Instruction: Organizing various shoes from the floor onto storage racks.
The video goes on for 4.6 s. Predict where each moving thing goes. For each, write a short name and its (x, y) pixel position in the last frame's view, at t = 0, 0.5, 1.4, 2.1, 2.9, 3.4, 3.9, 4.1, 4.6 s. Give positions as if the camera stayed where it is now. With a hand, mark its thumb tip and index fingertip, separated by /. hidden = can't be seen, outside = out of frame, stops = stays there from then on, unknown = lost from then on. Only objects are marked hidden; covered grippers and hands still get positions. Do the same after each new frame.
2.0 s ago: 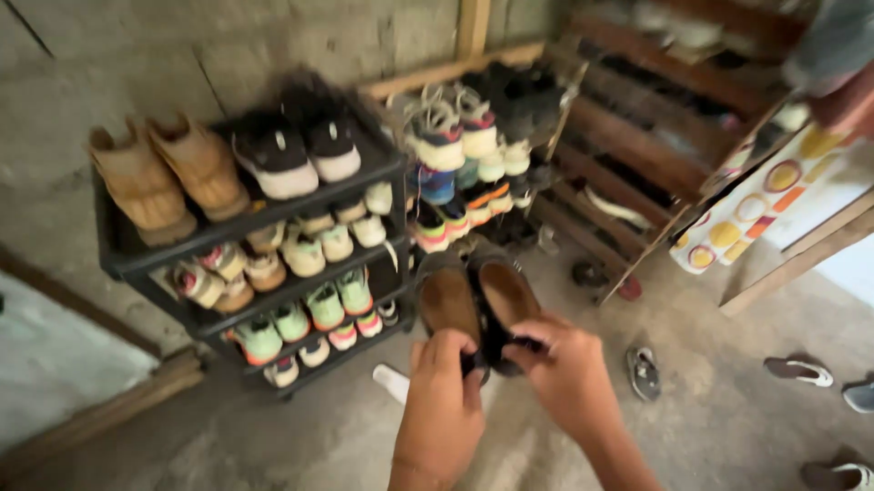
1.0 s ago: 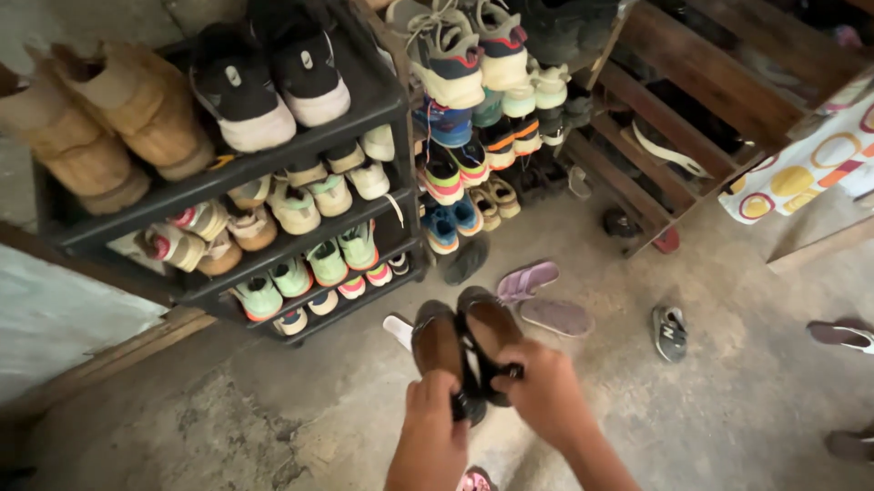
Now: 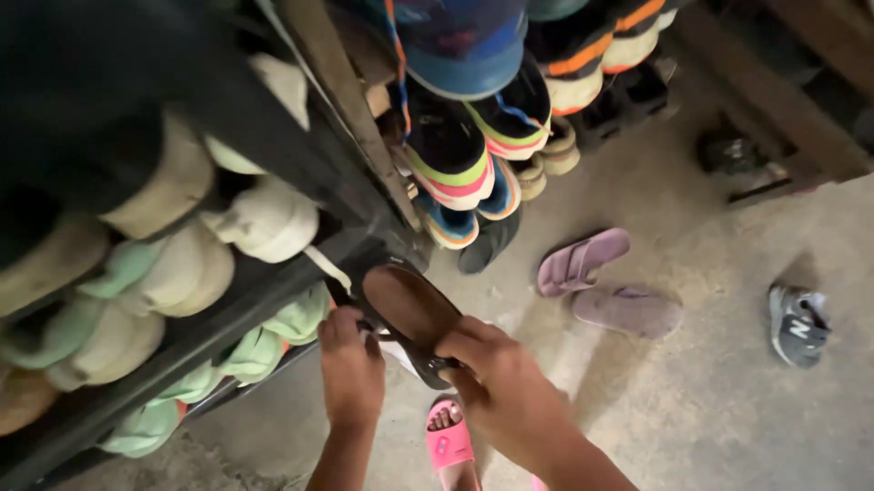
black flat shoe with brown insole: (410, 314) (368, 292) (371, 274) hidden hidden hidden hidden hidden hidden
left hand: (373, 342)/(361, 317) (342, 324)/(318, 292) (381, 285)/(343, 263) (646, 325)/(618, 298) outside outside outside outside outside
right hand: (453, 375)/(443, 359) (391, 357)/(365, 327) (452, 307)/(441, 286) (795, 395)/(760, 357) outside outside outside outside outside

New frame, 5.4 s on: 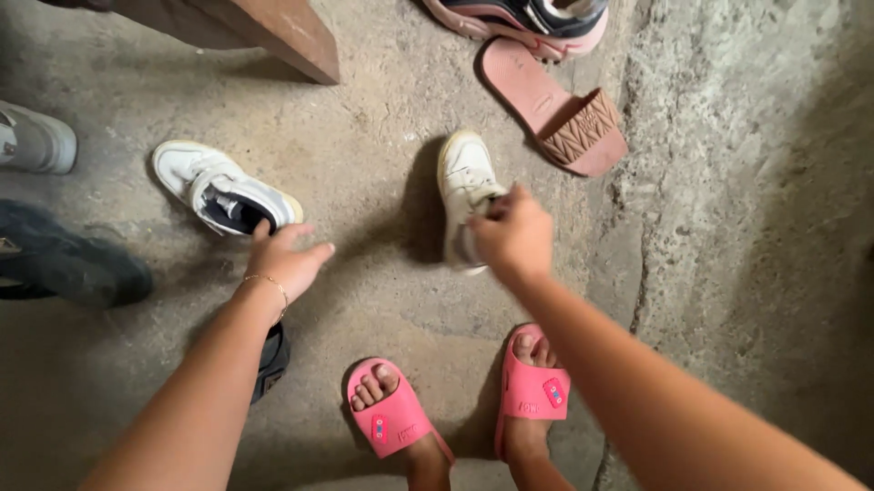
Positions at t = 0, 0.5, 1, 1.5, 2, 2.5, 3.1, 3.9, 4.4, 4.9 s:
white sneaker with dark lining: (225, 191) (310, 241) hidden hidden hidden hidden hidden hidden hidden hidden
white sneaker with dark lining: (468, 195) (367, 193) hidden hidden hidden hidden hidden hidden hidden hidden
left hand: (329, 247)/(307, 229) (288, 276)/(293, 227) unknown
right hand: (474, 219)/(506, 206) (377, 195)/(409, 173) unknown

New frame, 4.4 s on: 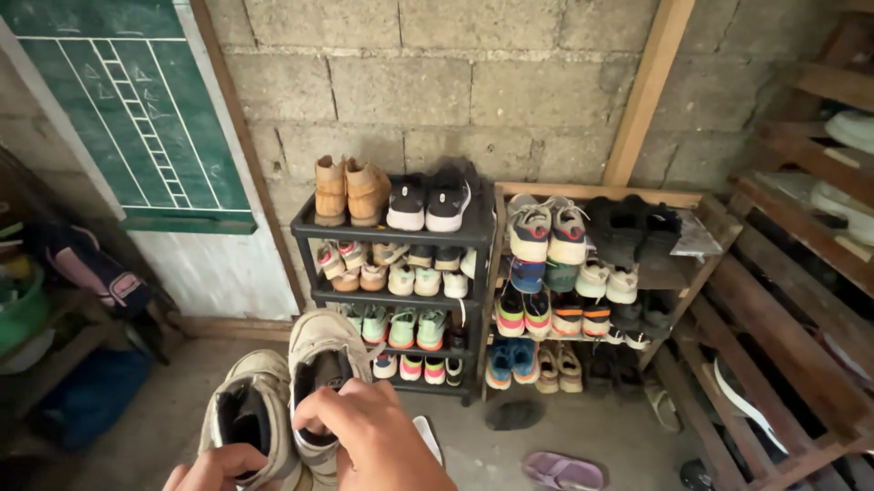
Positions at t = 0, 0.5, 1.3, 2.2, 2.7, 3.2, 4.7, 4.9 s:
white sneaker with dark lining: (253, 416) (331, 407) hidden (384, 361) (378, 386) (352, 330) hidden hidden
white sneaker with dark lining: (328, 382) (411, 373) (330, 270) (437, 289) (410, 346) (377, 321) hidden hidden
left hand: (275, 474)/(252, 464) (342, 466)/(328, 440) unknown
right hand: (348, 448)/(309, 425) (423, 435)/(391, 408) (323, 319)/(311, 297) (431, 328)/(423, 305) (406, 374)/(406, 374) (383, 356)/(381, 349) (386, 317)/(385, 312) (379, 316)/(380, 311)

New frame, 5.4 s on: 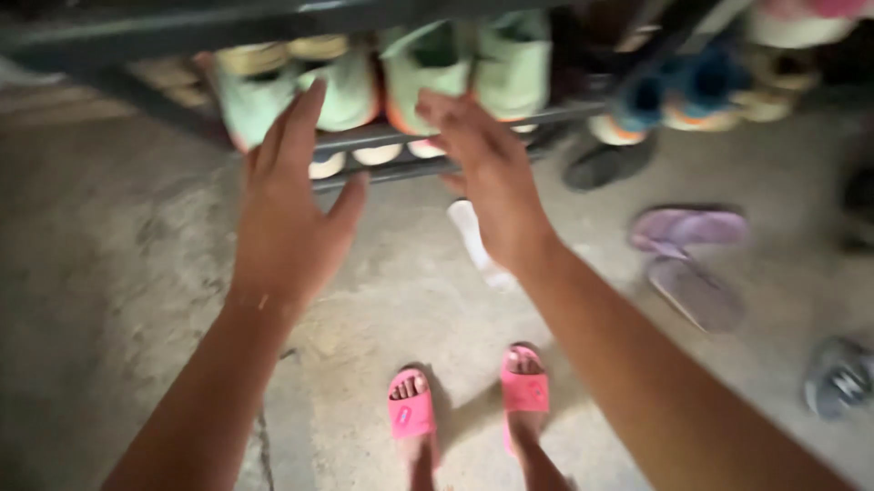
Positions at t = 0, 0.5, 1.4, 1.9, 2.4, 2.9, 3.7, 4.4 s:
left hand: (360, 177)/(316, 79) (725, 313)/(753, 201) outside outside outside outside outside outside
right hand: (448, 117)/(432, 99) outside outside outside outside outside outside outside

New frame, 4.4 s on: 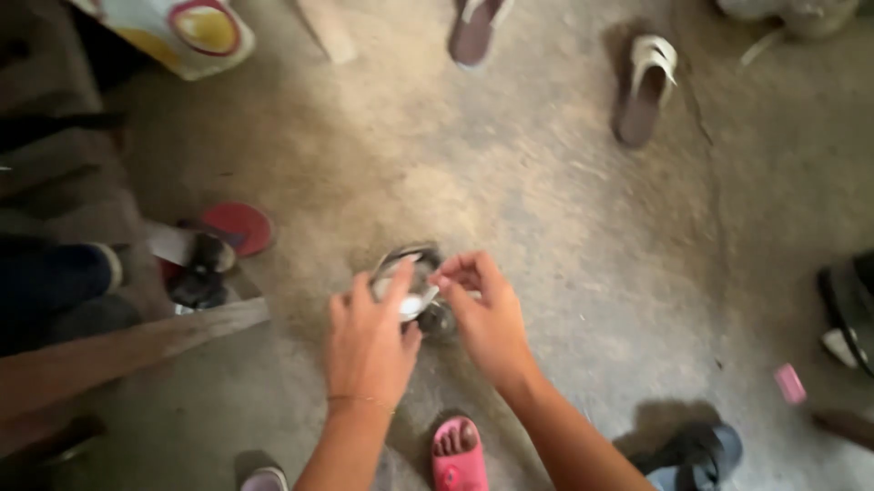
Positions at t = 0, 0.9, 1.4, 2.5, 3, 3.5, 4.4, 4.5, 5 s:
gray New Balance sneaker: (407, 280) (340, 314) (229, 345) hidden hidden hidden hidden hidden hidden
gray New Balance sneaker: (440, 319) (453, 309) (323, 251) hidden hidden hidden hidden hidden hidden
left hand: (413, 335)/(405, 266) (344, 353)/(324, 336) (224, 428)/(185, 416) unknown
right hand: (449, 289)/(452, 277) (418, 316)/(449, 306) (348, 332)/(384, 296) unknown

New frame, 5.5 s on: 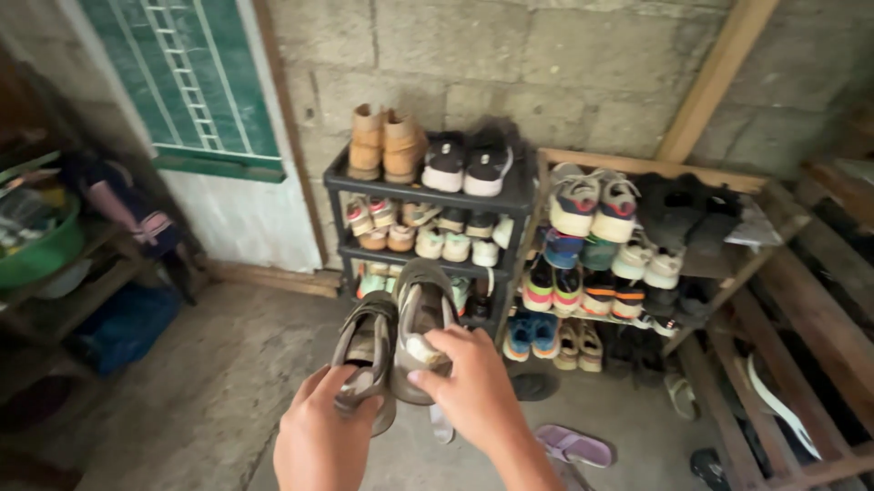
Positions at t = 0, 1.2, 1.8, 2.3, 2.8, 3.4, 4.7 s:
gray New Balance sneaker: (366, 355) (726, 320) (646, 256) (489, 248) (441, 273) (402, 318) (420, 287)
gray New Balance sneaker: (423, 327) (794, 321) (686, 257) (524, 246) (473, 257) (439, 319) (451, 298)
left hand: (380, 397)/(350, 362) (731, 358)/(711, 326) (652, 287)/(640, 260) (501, 274)/(488, 253) (450, 297)/(434, 278) (390, 346)/(395, 325) (415, 303)/(414, 291)
right hand: (413, 377)/(425, 338) (778, 350)/(788, 330) (680, 284)/(692, 269) (526, 269)/(531, 253) (474, 277)/(477, 261) (429, 344)/(443, 328) (446, 315)/(452, 308)

